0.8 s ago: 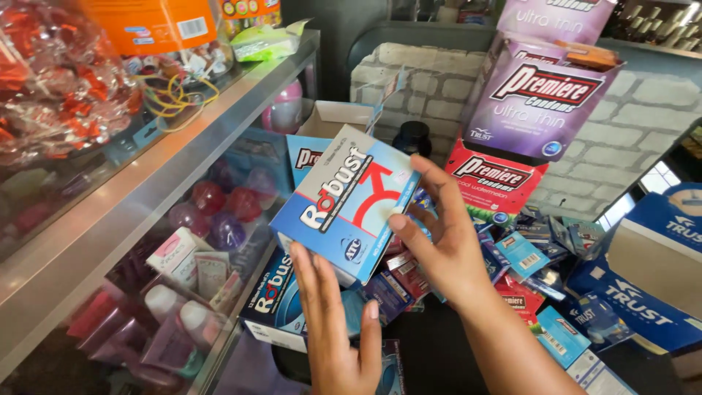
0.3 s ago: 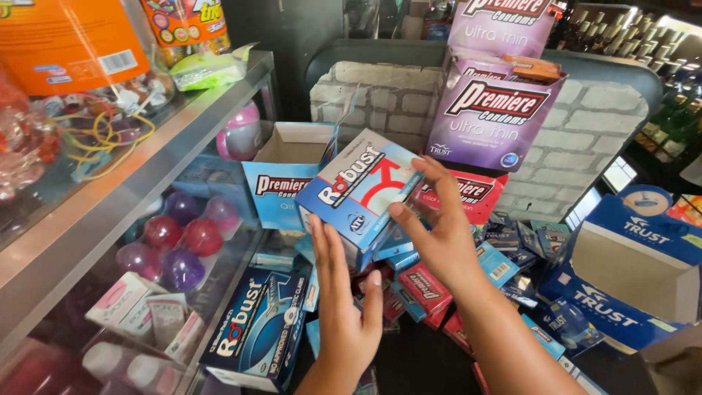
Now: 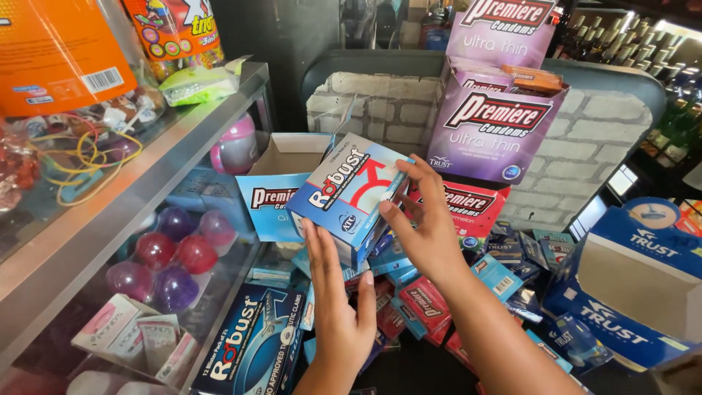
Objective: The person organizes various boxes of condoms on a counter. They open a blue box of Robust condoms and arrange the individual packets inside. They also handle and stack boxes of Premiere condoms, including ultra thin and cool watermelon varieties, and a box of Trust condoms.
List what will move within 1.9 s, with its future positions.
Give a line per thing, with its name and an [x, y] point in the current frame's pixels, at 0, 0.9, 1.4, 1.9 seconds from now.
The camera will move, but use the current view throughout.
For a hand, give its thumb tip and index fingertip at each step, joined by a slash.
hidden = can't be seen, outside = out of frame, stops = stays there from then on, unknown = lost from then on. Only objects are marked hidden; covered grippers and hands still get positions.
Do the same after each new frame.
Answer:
left hand: [367, 271]/[321, 228] [361, 244]/[320, 205] [364, 250]/[324, 210] [362, 267]/[318, 226]
right hand: [384, 205]/[399, 163] [369, 195]/[380, 155] [367, 206]/[382, 163] [370, 234]/[382, 183]

